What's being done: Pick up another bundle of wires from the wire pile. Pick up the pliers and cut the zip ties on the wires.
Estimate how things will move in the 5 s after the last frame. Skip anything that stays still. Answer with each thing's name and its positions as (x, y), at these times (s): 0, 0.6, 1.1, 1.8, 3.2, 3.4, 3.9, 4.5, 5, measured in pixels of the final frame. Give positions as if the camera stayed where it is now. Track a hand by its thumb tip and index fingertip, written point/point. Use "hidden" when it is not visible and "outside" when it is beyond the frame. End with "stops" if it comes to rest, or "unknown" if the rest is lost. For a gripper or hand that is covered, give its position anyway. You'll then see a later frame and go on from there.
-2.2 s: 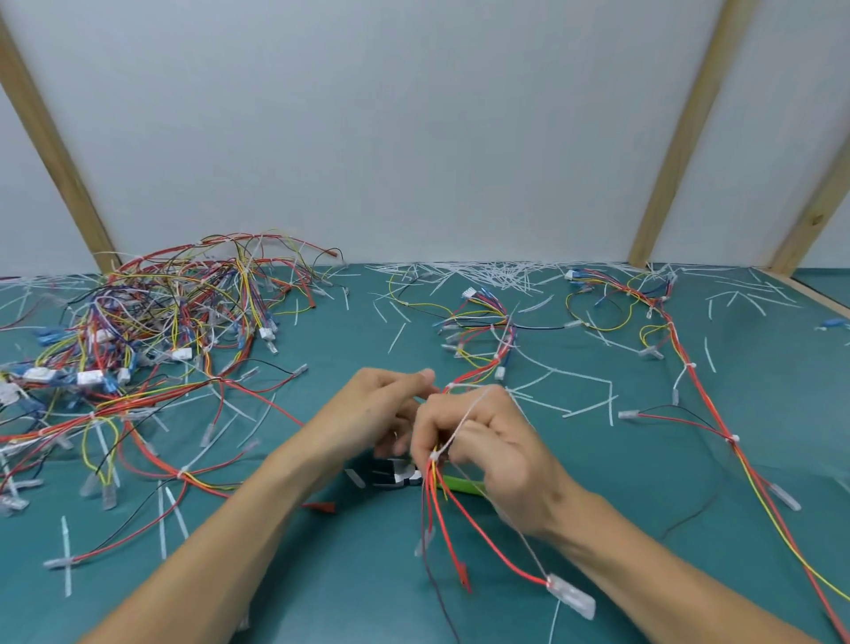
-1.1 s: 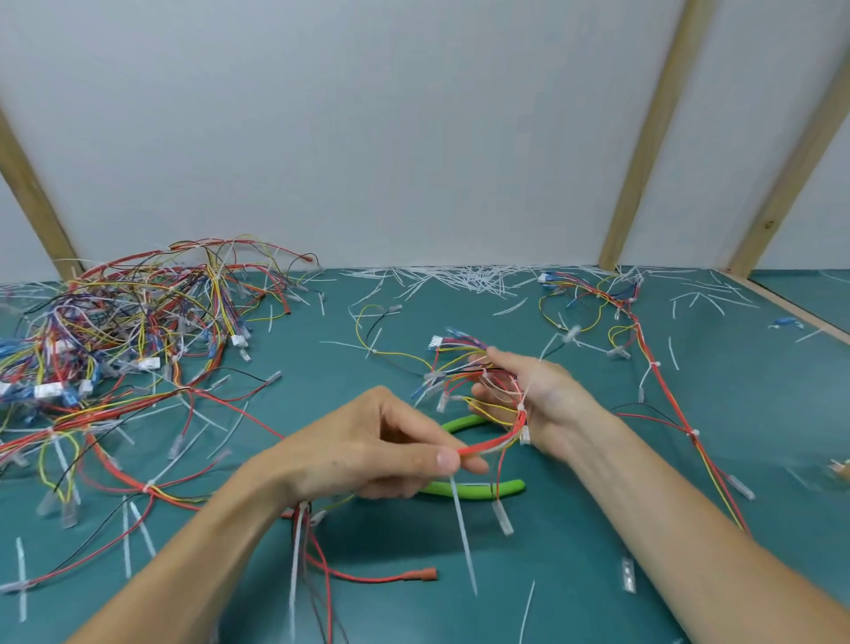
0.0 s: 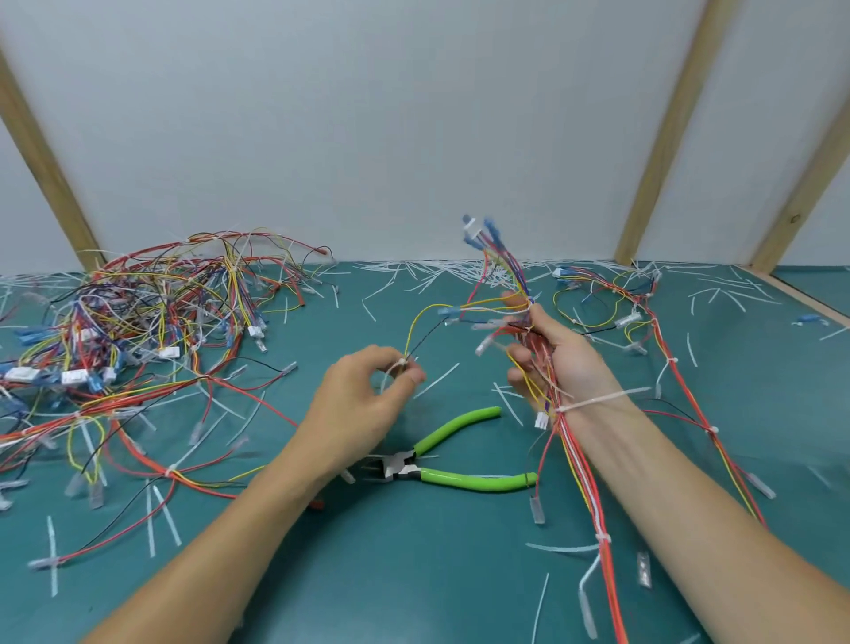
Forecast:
zip-tied bundle of red, yellow and blue wires: (562, 418) (581, 428) (554, 396) (574, 453) (588, 472) (588, 473) (591, 480) (591, 482) (597, 495)
green-handled cutting pliers: (436, 461) (436, 461) (427, 460) (490, 337) (468, 347) (467, 347) (462, 348) (442, 360) (440, 359)
left hand: (418, 370)/(422, 376) (380, 357)/(388, 373) (376, 344)/(381, 361) (380, 331)/(382, 340) (397, 338)/(399, 349) (392, 340)/(396, 349) (398, 342)/(402, 352) (401, 344)/(402, 358) (400, 346)/(400, 360)
right hand: (525, 305)/(500, 299) (565, 266)/(583, 232) (441, 487)/(427, 423) (496, 331)/(464, 363) (446, 365)/(464, 347) (448, 364)/(464, 342) (452, 351)/(460, 352) (452, 353)/(469, 387) (448, 357)/(478, 398)

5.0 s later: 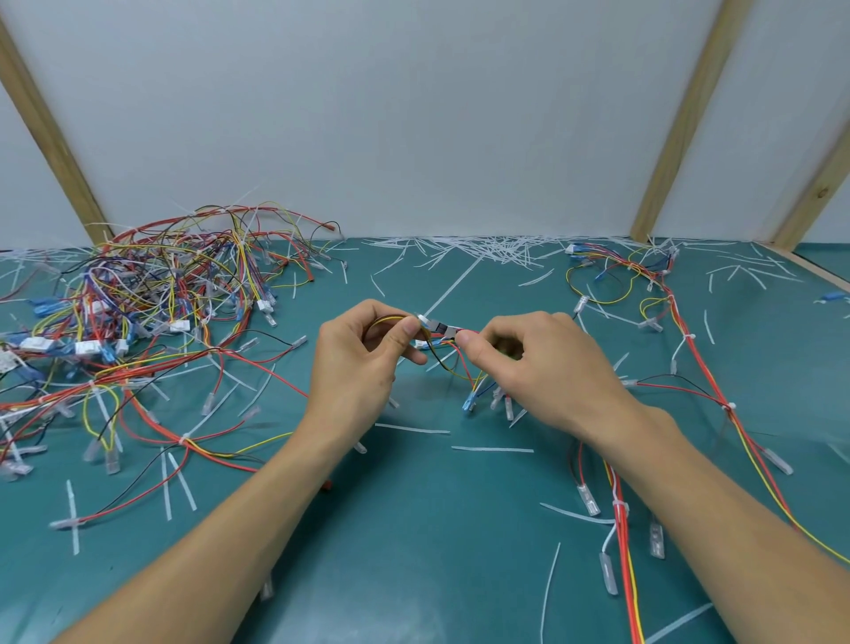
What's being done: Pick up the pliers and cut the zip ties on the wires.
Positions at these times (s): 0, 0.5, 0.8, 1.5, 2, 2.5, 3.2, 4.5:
zip-tied bundle of red, yellow and blue wires: (611, 467) (612, 471) (612, 472) (612, 472) (614, 472) (609, 464) (592, 419) (581, 486)
green-handled cutting pliers: (452, 332) (451, 332) (451, 334) (470, 343) (467, 341) (484, 317) (571, 278) (462, 323)
left hand: (411, 318)/(411, 332) (414, 320)/(416, 331) (413, 319)/(415, 331) (413, 318)/(413, 330) (413, 317)/(413, 329) (412, 315)/(412, 328) (383, 304)/(389, 303) (416, 300)/(429, 334)
right hand: (461, 329)/(491, 372) (460, 331)/(492, 373) (459, 330)/(493, 378) (479, 305)/(480, 339) (469, 314)/(479, 330) (492, 288)/(493, 302) (550, 295)/(558, 302) (464, 339)/(474, 314)

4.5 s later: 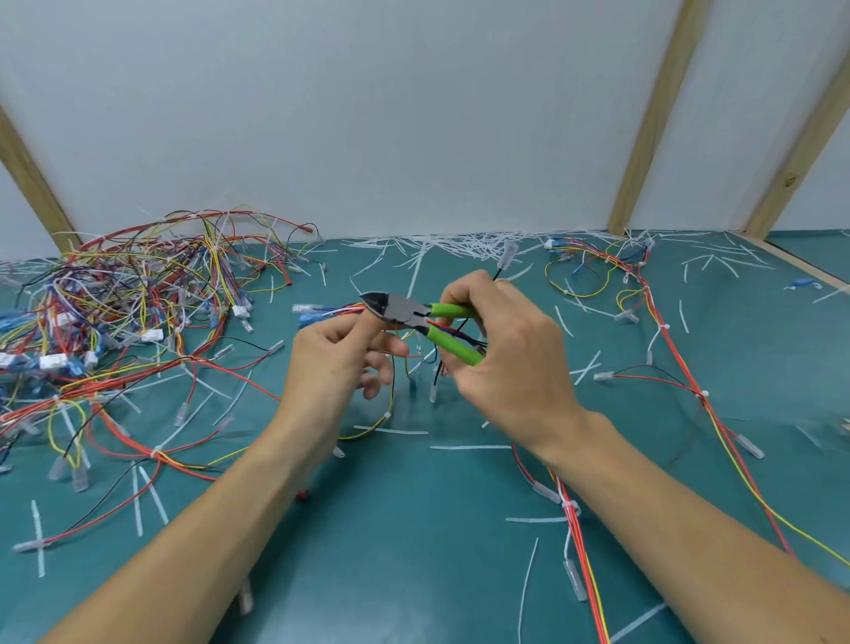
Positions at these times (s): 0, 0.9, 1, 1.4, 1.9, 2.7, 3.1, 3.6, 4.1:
zip-tied bundle of red, yellow and blue wires: (556, 481) (499, 406) (491, 397) (485, 386) (487, 389) (495, 393) stops
green-handled cutting pliers: (436, 323) (448, 317) (449, 320) (454, 314) (456, 313) (456, 322) (456, 324) (453, 329) (459, 318)
left hand: (388, 301)/(402, 334) (352, 289)/(368, 303) (347, 285)/(365, 296) (361, 289)/(378, 296) (370, 295)/(383, 302) (369, 297)/(384, 305) (370, 298)/(385, 312) stops
right hand: (438, 339)/(447, 312) (420, 335)/(450, 309) (424, 332)/(450, 312) (431, 322)/(457, 306) (437, 322)/(456, 305) (434, 327)/(455, 321) (434, 334)/(465, 317) (434, 335)/(443, 327) (440, 321)/(446, 309)

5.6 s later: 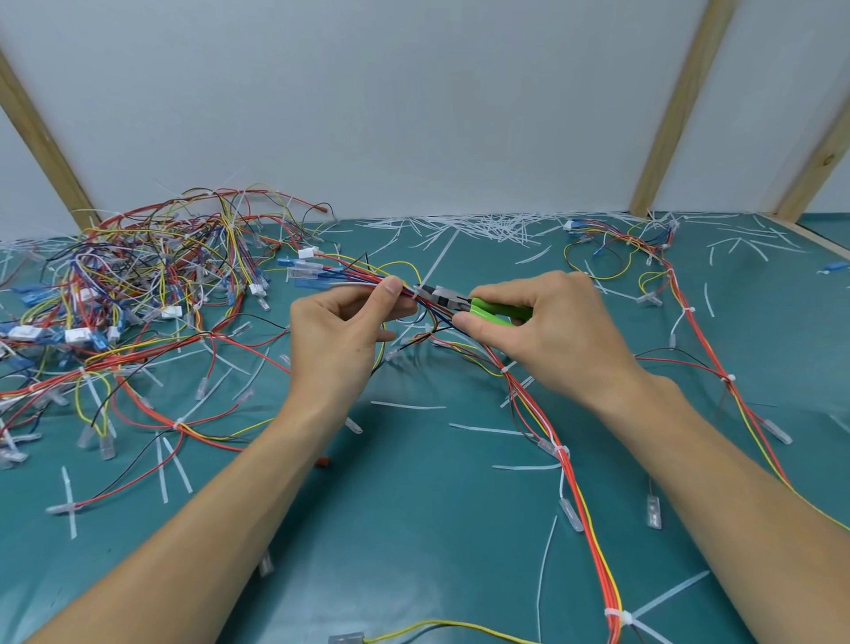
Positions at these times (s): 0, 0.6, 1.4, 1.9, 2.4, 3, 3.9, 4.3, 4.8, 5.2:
zip-tied bundle of red, yellow and blue wires: (517, 386) (525, 379) (501, 354) (513, 358) (529, 357) (572, 422) (555, 445) (491, 373) (498, 374) (500, 376)
green-handled cutting pliers: (475, 308) (507, 270) (555, 244) (508, 274) (511, 269) (514, 261) (456, 305) (472, 298) (471, 304) (470, 307)
left hand: (391, 276)/(403, 292) (389, 273)/(403, 289) (350, 260)/(371, 270) (352, 258)/(374, 266) (364, 258)/(382, 273) (378, 262)/(407, 315) (411, 294)/(436, 315) (367, 267)/(391, 284) (375, 268)/(399, 284) (377, 271)/(400, 287)
right hand: (459, 308)/(484, 323) (485, 266)/(498, 277) (535, 233)/(539, 252) (470, 293)/(485, 293) (478, 302)/(494, 279) (488, 277)/(511, 261) (456, 327)/(457, 297) (446, 318)/(465, 293) (446, 320)/(460, 294) (452, 319)/(458, 299)

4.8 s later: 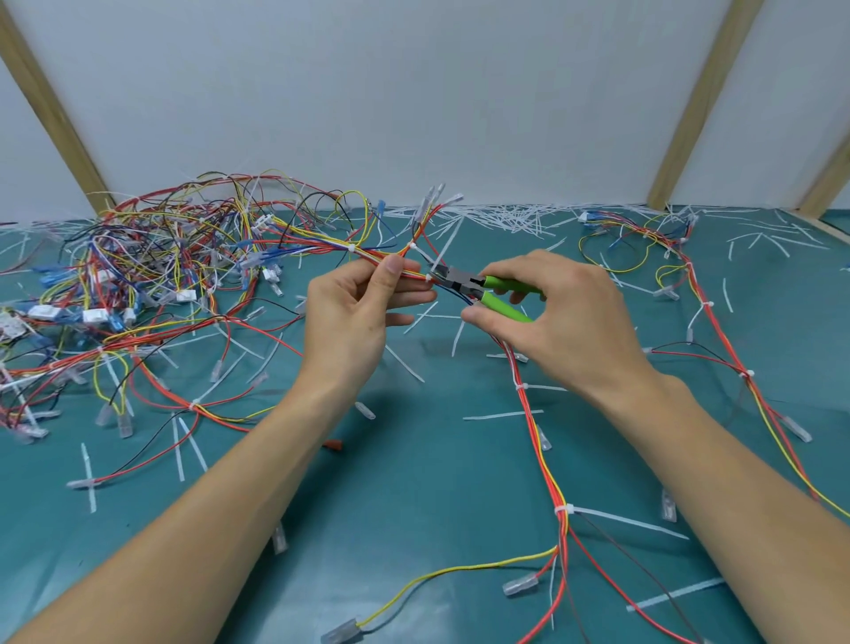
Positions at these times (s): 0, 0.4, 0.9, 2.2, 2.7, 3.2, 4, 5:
green-handled cutting pliers: (487, 292) (486, 295) (485, 301) (485, 301) (485, 301) (485, 302) (514, 273) (509, 277)
right hand: (462, 307)/(476, 282) (468, 307)/(474, 287) (471, 314)/(475, 301) (471, 315)/(481, 313) (470, 315)/(480, 311) (471, 314)/(481, 308) (487, 275)/(507, 283) (476, 298)/(492, 295)

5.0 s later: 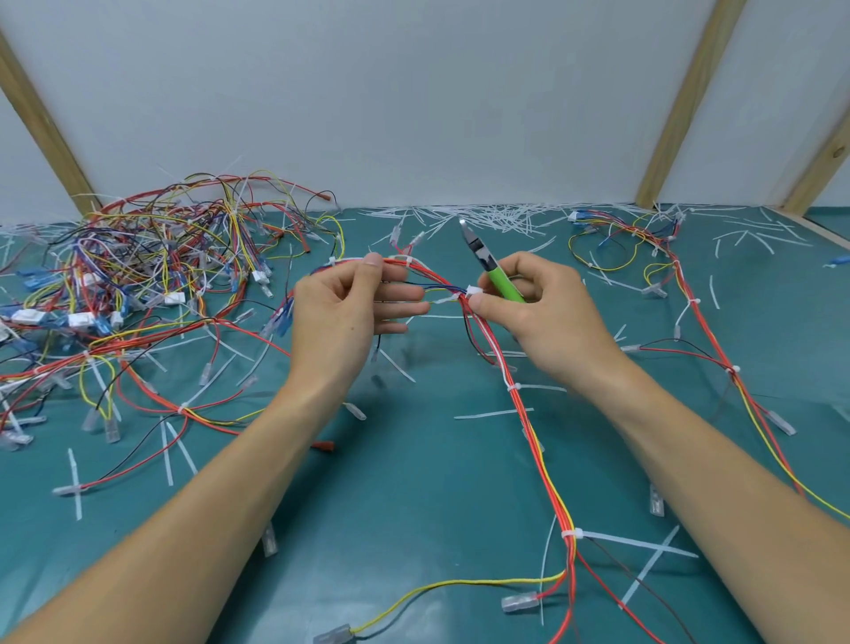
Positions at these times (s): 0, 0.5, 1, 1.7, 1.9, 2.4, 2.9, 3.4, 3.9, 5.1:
zip-tied bundle of red, yellow and blue wires: (498, 353) (498, 352) (489, 361) (459, 355) (452, 362) stops
green-handled cutting pliers: (498, 276) (504, 281) (489, 295) (480, 304) (481, 298) (470, 314) (467, 319) stops
left hand: (374, 255)/(407, 281) (435, 293)/(448, 301) (439, 283)/(441, 309) (390, 286)/(396, 299) (387, 289)/(392, 311) (393, 278)/(393, 315) stops
right hand: (465, 298)/(481, 294) (465, 304)/(470, 295) (454, 317)/(451, 317) (455, 320)/(477, 281) (462, 313)/(479, 272) (445, 332)/(467, 310) (444, 333)/(461, 317) (452, 338)/(462, 326) (451, 329)/(465, 318) (442, 331)/(459, 318)

